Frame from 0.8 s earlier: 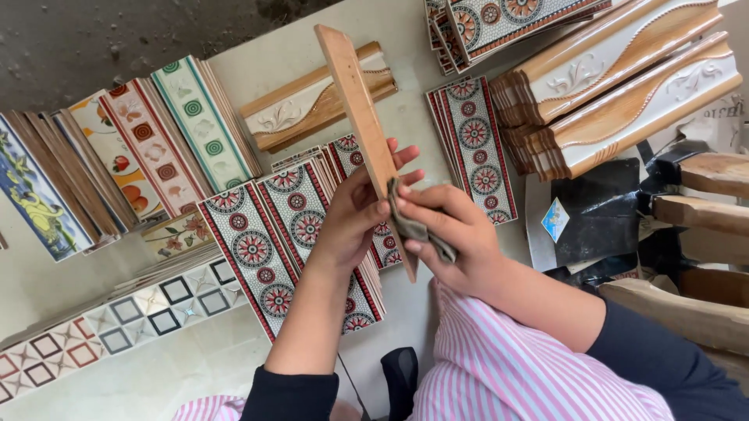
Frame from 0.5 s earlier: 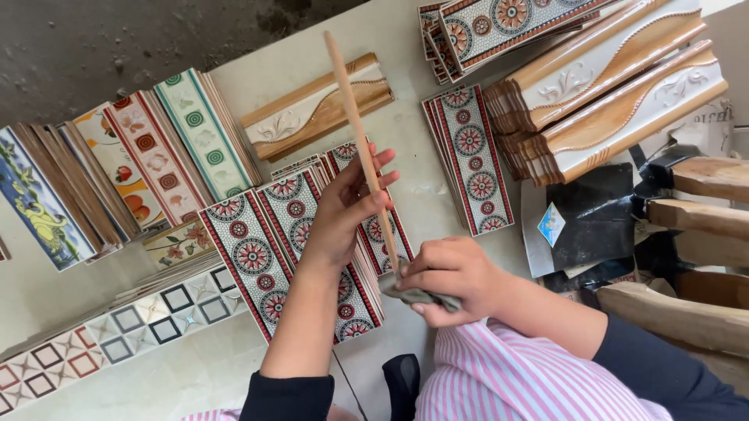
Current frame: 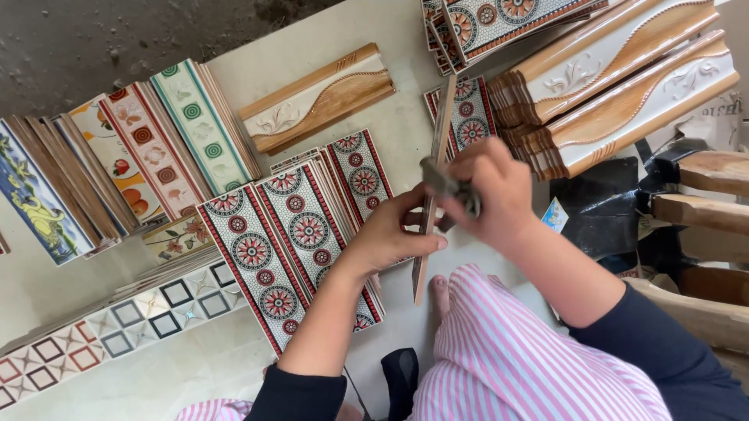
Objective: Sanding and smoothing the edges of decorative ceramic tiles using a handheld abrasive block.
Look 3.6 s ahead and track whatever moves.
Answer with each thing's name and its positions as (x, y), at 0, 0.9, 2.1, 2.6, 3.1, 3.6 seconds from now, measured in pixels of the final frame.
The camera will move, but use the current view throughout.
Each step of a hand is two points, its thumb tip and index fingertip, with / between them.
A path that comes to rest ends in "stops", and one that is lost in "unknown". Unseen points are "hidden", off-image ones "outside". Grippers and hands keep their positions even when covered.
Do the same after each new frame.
red and white mosaic-patterned border tile: (433, 189) (466, 169) (335, 140) (375, 157) (333, 138) (329, 140)
folded gray-green abrasive cloth: (449, 188) (533, 119) (422, 301) (423, 191) (412, 268) (464, 244)
left hand: (442, 248)/(443, 202) (439, 246)/(421, 163) (334, 215)/(391, 131) (374, 249)/(407, 174) (324, 239)/(389, 132) (377, 167)/(353, 139)
right hand: (435, 189)/(453, 174) (536, 107)/(537, 106) (420, 314)/(410, 306) (421, 211)/(412, 166) (405, 284)/(397, 259) (464, 258)/(462, 225)

